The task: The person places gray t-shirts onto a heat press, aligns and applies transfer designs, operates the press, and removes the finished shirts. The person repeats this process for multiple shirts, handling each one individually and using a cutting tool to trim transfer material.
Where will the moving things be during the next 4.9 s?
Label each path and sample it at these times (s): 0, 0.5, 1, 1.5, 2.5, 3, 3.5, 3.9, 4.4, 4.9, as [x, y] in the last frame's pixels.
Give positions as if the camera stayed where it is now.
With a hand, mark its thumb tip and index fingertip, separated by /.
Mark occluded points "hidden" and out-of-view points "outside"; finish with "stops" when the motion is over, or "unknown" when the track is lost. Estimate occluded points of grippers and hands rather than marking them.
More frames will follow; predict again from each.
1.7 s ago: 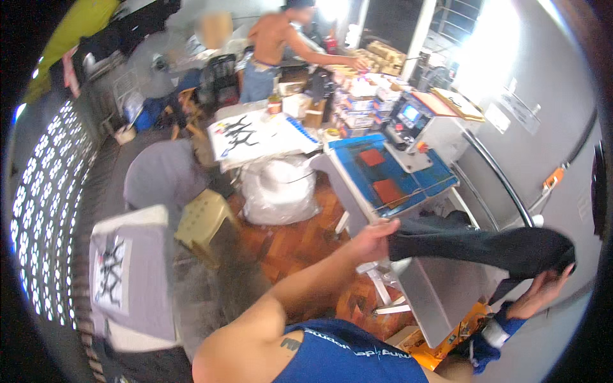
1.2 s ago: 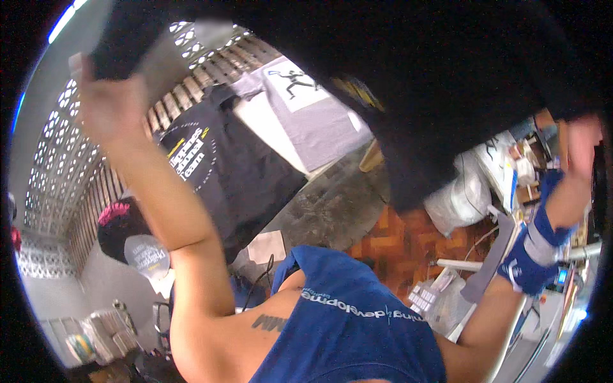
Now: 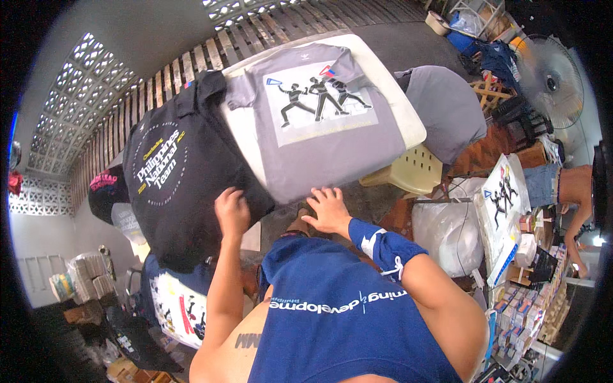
black printed t-shirt: [182, 177] [185, 155] stops
gray printed t-shirt: [321, 120] [321, 120] [321, 120] [321, 120] [321, 120] [321, 120] [322, 131] [305, 109] [329, 110] [435, 173]
large clear transfer film: [318, 101] [318, 101] [318, 101] [318, 101] [330, 93] [411, 88] [463, 206] [448, 256] [456, 244] hidden
left hand: [240, 202]/[238, 195] [300, 133]/[290, 117] [284, 133]/[278, 117] [275, 160]/[268, 148] [276, 163]/[270, 151] [274, 166]/[268, 154] [246, 103]/[229, 101] [255, 92]/[249, 96] [304, 81]/[293, 67] [426, 226]/[431, 220]
right hand: [307, 216]/[310, 197] [331, 129]/[333, 128] [347, 93]/[346, 88] [287, 148]/[279, 145] [363, 74]/[364, 70] [460, 101]/[462, 102] [448, 260]/[450, 262] [412, 285]/[406, 287] [421, 243]/[423, 244] [435, 173]/[434, 159]

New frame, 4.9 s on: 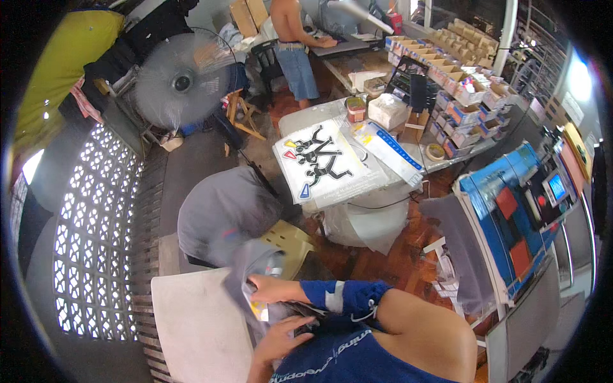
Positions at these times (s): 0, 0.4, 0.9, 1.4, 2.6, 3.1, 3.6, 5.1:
gray printed t-shirt: [261, 287] [345, 320] outside [494, 376] [528, 323] [524, 326] [512, 331] [518, 334]
left hand: [297, 332]/[296, 319] [322, 320]/[332, 303] [426, 371]/[439, 365] [474, 344]/[483, 337] [557, 238]/[553, 233] [539, 273]/[543, 266] [491, 299]/[484, 300] [502, 334]/[514, 325]
right hand: [254, 298]/[246, 286] [336, 363]/[337, 355] outside outside [562, 328]/[559, 329] [546, 325]/[553, 324] outside unknown

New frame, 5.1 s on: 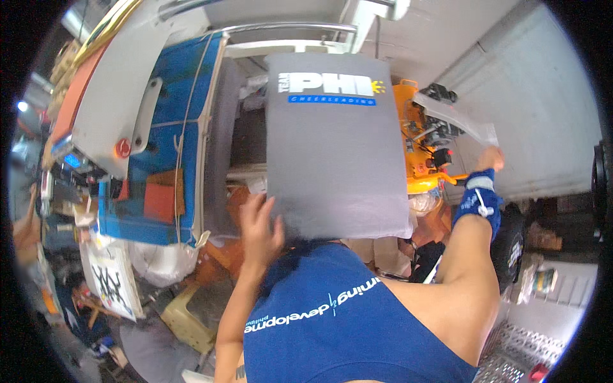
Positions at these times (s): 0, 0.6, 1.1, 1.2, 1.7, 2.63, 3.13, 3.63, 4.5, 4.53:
narrow clear transfer film strip: [456, 119] [426, 184] [280, 319] [254, 311] [173, 277] hidden hidden hidden hidden hidden
blue and white heat press head: [144, 129] [144, 124] [175, 148] [177, 163] [261, 123] [316, 123] [306, 114] stops
gray t-shirt with transfer sheet: [222, 144] [222, 144] [222, 144] [222, 144] [222, 144] [222, 144] [161, 162] [142, 188] outside outside
left hand: [271, 220]/[268, 200] [120, 168]/[107, 179] [269, 281]/[261, 250] [246, 293]/[242, 269] [185, 288]/[185, 287] [204, 276]/[208, 279] [126, 214]/[140, 214] [103, 223]/[106, 220] unknown
right hand: [483, 148]/[485, 145] [441, 180]/[441, 174] [286, 278]/[278, 274] [256, 269]/[252, 249] [310, 111]/[378, 94] [399, 134]/[447, 129] [376, 164]/[408, 157] [213, 204]/[217, 194] outside outside

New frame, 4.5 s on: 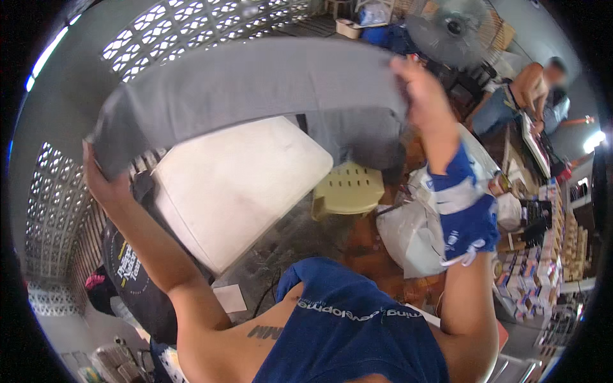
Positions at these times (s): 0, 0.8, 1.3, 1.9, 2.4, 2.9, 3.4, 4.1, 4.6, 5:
gray t-shirt with transfer sheet: [254, 84] [240, 175] [232, 147] hidden hidden hidden hidden hidden hidden hidden
plain gray t-shirt: hidden [352, 117] [352, 117] [353, 120] [347, 122] [401, 104] [378, 324] [425, 344] [468, 338] [467, 347]
left hand: [88, 147]/[94, 131] [257, 232]/[239, 228] [305, 123]/[306, 119] [296, 107]/[293, 110] [298, 111]/[291, 115] [373, 127]/[383, 127] [436, 316]/[456, 320] [499, 326]/[505, 324] [508, 287]/[514, 284] [525, 288]/[528, 293]
right hand: [397, 59]/[388, 63] [407, 304]/[406, 300] [408, 252]/[403, 250] [370, 297]/[367, 297] [403, 238]/[403, 240] [415, 245]/[409, 242] [410, 365]/[415, 346] outside outside outside

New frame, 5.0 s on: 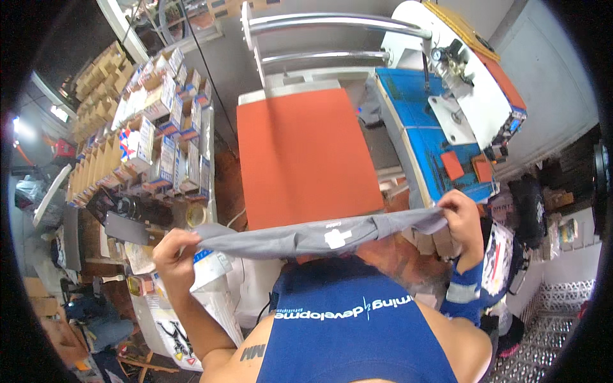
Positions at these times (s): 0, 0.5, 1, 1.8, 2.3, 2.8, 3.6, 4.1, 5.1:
plain gray t-shirt: [321, 236] [327, 223] [308, 159] [305, 169] [305, 168] [304, 172] [315, 181] [310, 179] [301, 170]
left hand: [194, 250]/[193, 243] [198, 234]/[196, 233] [159, 135]/[157, 137] [232, 103]/[230, 100] [275, 140]/[265, 122] [228, 229]/[235, 229] [229, 240]/[231, 240] [226, 245]/[229, 239] [203, 139]/[209, 139]
right hand: [445, 212]/[441, 207] [439, 210]/[434, 203] [445, 94]/[442, 93] [340, 86]/[344, 82] [315, 134]/[321, 115] [384, 202]/[377, 203] [407, 209]/[402, 208] [409, 212]/[404, 210] [377, 118]/[359, 130]

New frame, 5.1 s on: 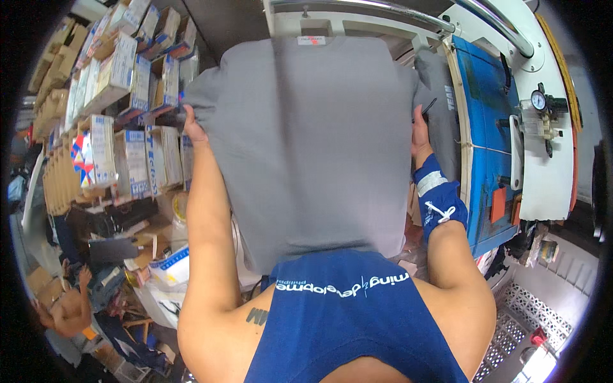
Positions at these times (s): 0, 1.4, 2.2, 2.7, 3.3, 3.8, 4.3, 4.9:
plain gray t-shirt: [311, 148] [317, 145] [315, 152] [319, 152] [319, 147] [323, 135] stops
blue and white cheerleading transfer strip: [170, 268] [170, 268] [170, 268] [170, 268] [170, 268] [170, 268] [184, 269] [182, 270]
left hand: [183, 105]/[192, 99] [213, 111]/[220, 112] [229, 238]/[233, 236] [232, 233]/[236, 227] [253, 229]/[245, 219] [213, 242]/[203, 243] [225, 241]/[205, 242] [199, 261]/[197, 258]
right hand: [420, 106]/[392, 109] [416, 103]/[412, 107] [419, 213]/[412, 208] [406, 213]/[400, 209] [399, 207]/[404, 203] [368, 204]/[379, 185] [358, 208]/[367, 188] [358, 206]/[366, 187]

